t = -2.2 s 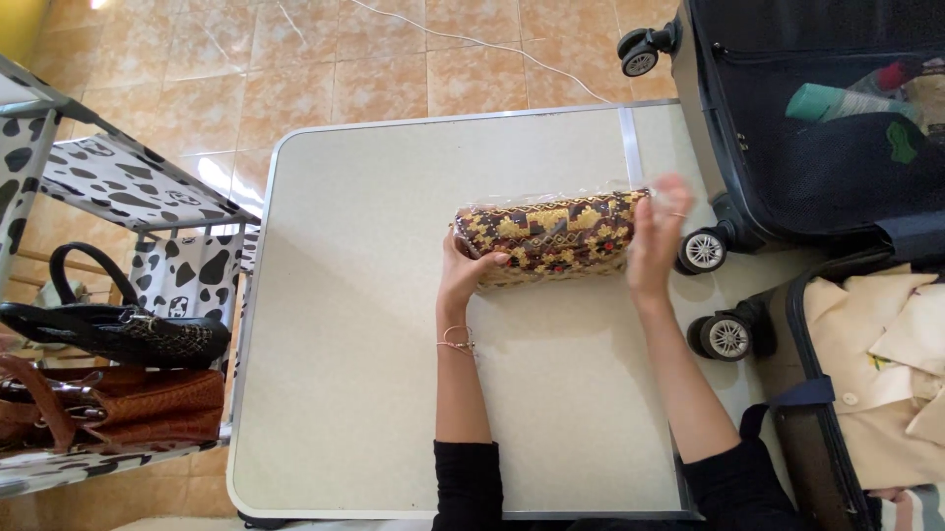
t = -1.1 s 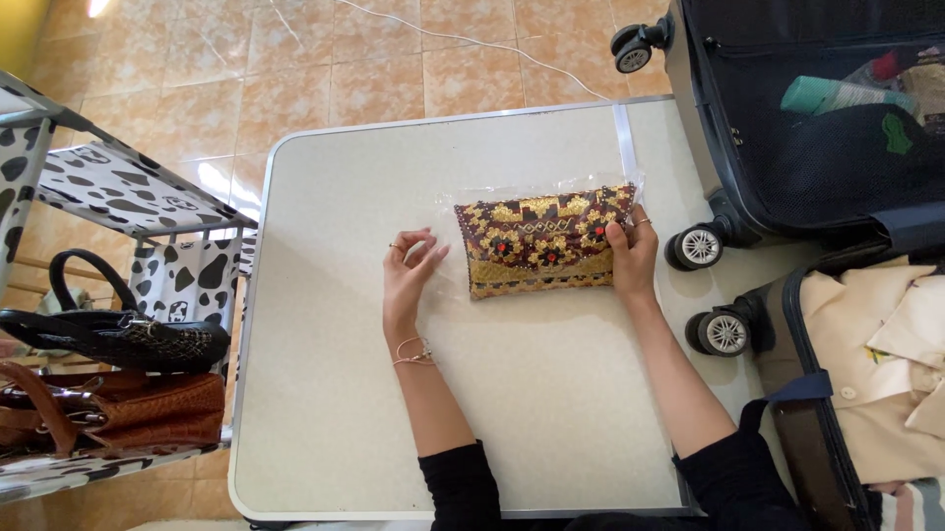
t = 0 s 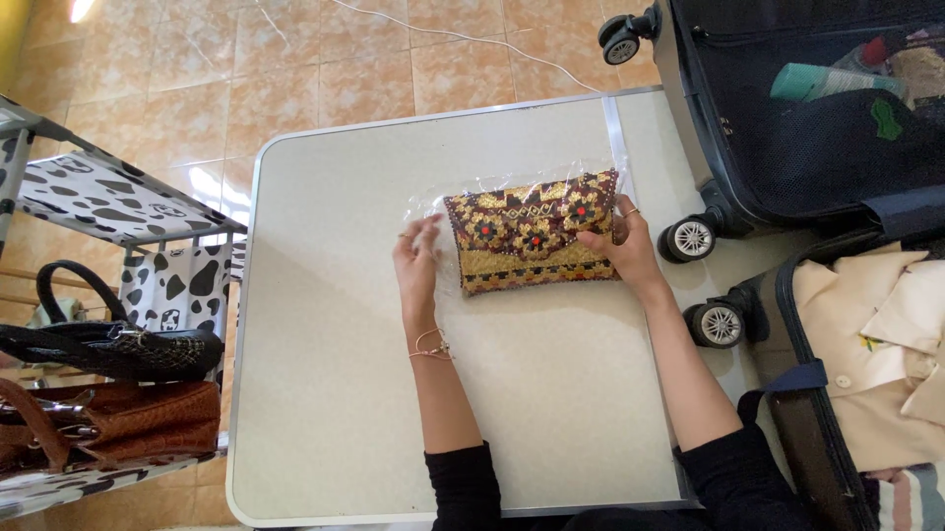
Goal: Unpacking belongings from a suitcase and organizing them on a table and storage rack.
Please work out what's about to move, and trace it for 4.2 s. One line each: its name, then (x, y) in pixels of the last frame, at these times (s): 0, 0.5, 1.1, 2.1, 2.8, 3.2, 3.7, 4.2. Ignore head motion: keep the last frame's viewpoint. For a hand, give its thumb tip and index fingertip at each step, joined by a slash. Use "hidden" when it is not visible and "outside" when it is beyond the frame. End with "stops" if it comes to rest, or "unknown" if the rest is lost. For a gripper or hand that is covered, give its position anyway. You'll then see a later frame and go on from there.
gold and maroon patterned clutch in plastic wrap: (532, 233) (534, 291) (522, 246) (539, 224) (529, 212) (509, 197) (483, 199) (504, 181)
left hand: (440, 224)/(446, 220) (495, 236)/(468, 210) (505, 235)/(499, 232) (488, 214)/(510, 212) (493, 215)/(502, 208) (476, 221)/(479, 201) (463, 247)/(419, 196) (507, 298)/(441, 195)
right hand: (577, 237)/(596, 195) (562, 272)/(572, 215) (563, 207)/(595, 148) (620, 203)/(590, 198) (574, 247)/(597, 182) (623, 275)/(587, 193) (531, 267)/(538, 197) (544, 258)/(562, 186)

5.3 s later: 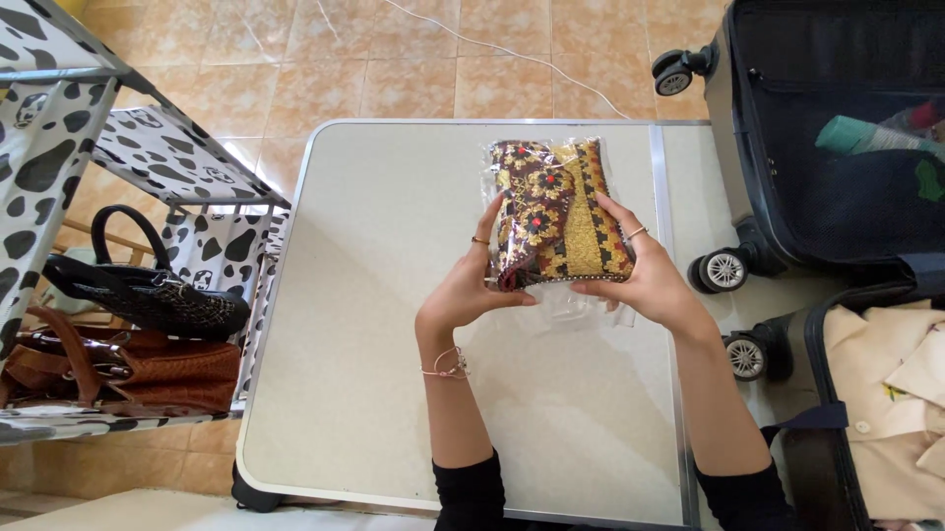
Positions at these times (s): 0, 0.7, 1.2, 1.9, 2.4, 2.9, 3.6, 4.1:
gold and maroon patterned clutch in plastic wrap: (557, 212) (479, 210) (350, 243) (258, 262) (234, 225) (239, 208) (191, 230) (196, 259)
left hand: (538, 305)/(495, 190) (399, 247)/(431, 205) (344, 268)/(293, 250) (303, 262)/(223, 272) (292, 219)/(209, 233) (233, 261)/(230, 249) (180, 278)/(192, 281) (185, 270)/(181, 247)
right hand: (574, 292)/(594, 197) (512, 290)/(531, 197) (414, 296)/(392, 219) (355, 342)/(308, 243) (300, 265)/(296, 213) (266, 239)/(281, 197) (221, 257)/(216, 213) (247, 280)/(219, 228)

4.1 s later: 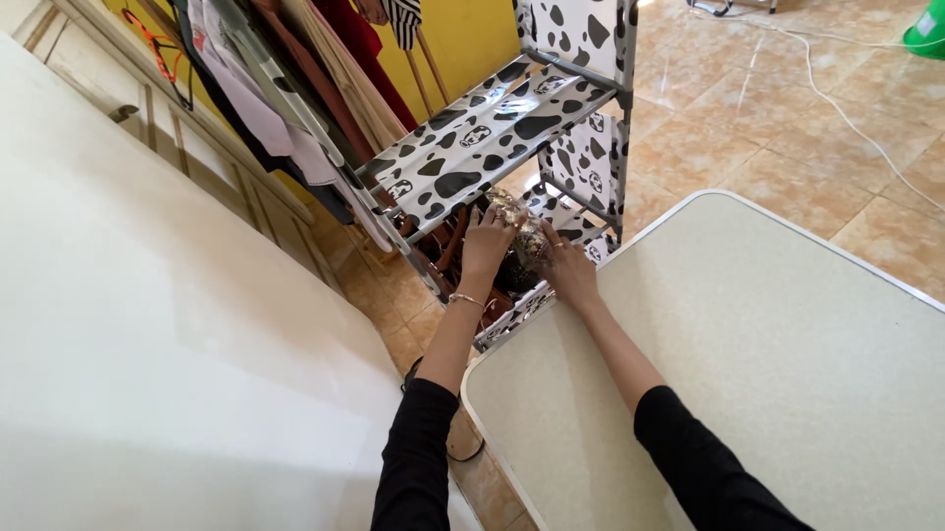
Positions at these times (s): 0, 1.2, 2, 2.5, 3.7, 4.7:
left hand: (504, 230)/(514, 214) (542, 238)/(512, 213) stops
right hand: (533, 266)/(548, 218) (527, 275)/(544, 237) (540, 278)/(555, 246) (591, 304)/(591, 260) unknown

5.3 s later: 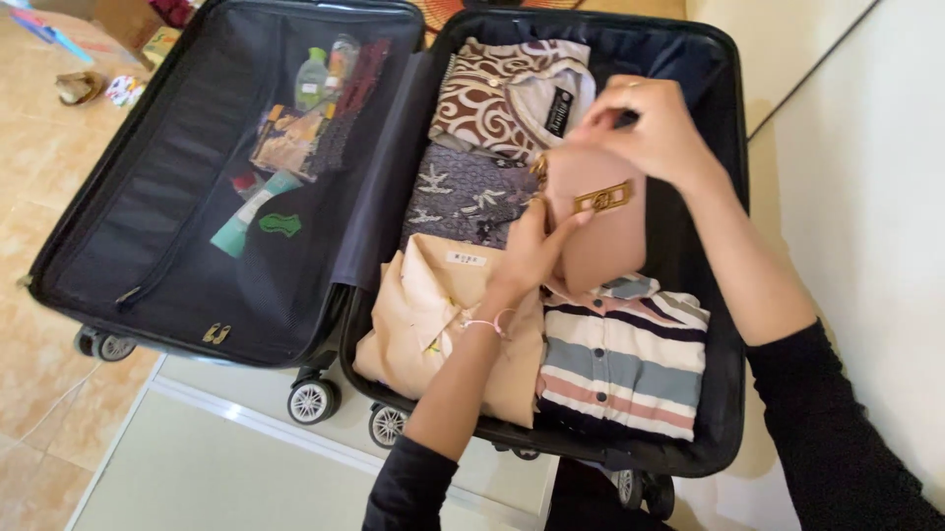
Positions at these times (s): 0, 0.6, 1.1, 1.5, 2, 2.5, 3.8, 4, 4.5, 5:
pink phone purse with gold clasp: (595, 217) (444, 304) outside outside outside outside outside outside outside outside
left hand: (585, 216)/(551, 220) (409, 293)/(411, 277) outside outside outside outside outside outside outside/(181, 530) outside
right hand: (578, 140)/(583, 125) (545, 121)/(556, 140) outside outside outside/(195, 528) outside/(203, 516) (221, 524)/(206, 498) (224, 511)/(218, 487) (223, 506)/(206, 468) outside

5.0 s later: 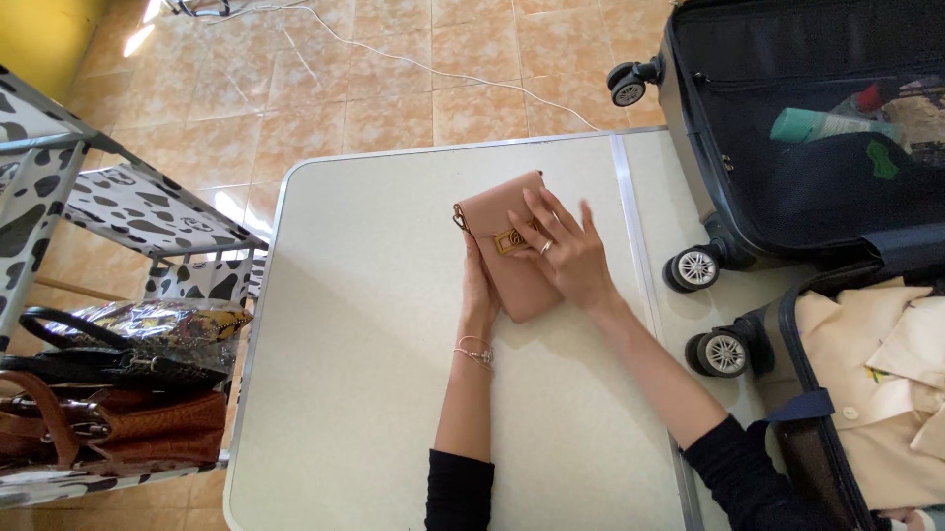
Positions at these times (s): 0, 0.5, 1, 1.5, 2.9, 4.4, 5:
pink phone purse with gold clasp: (514, 246) (526, 251) (559, 239) (553, 242) (542, 264) stops
left hand: (465, 236)/(493, 219) (477, 232)/(494, 220) (536, 241)/(524, 219) (520, 237)/(514, 218) (520, 251)/(519, 231) (511, 236)/(516, 225) (493, 243)/(516, 231)
right hand: (521, 252)/(511, 214) (555, 194)/(541, 194) (590, 205)/(553, 214) (560, 219)/(550, 212) (561, 228)/(572, 206) (550, 223)/(564, 201) (528, 265)/(567, 189)

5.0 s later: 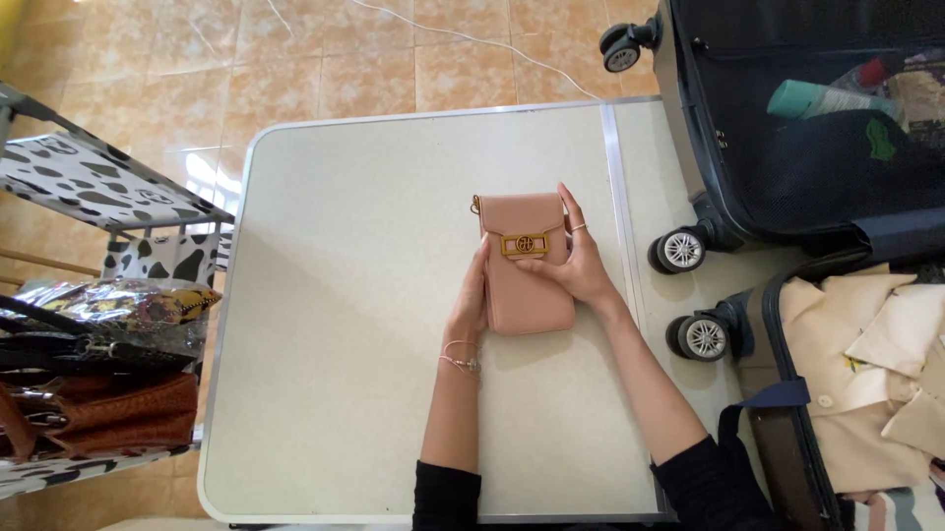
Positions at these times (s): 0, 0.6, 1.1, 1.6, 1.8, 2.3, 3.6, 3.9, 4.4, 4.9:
left hand: (483, 241)/(506, 226) (487, 235)/(504, 218) (488, 235)/(503, 218) (490, 236)/(507, 217) (492, 237)/(512, 225) (491, 235)/(510, 219) (504, 235)/(526, 230) stops
right hand: (519, 266)/(560, 184) (520, 262)/(568, 186) (520, 263)/(568, 189) (526, 259)/(565, 197) (540, 249)/(570, 199) (537, 244)/(568, 191) (540, 244)/(542, 218) (550, 235)/(545, 219) stops

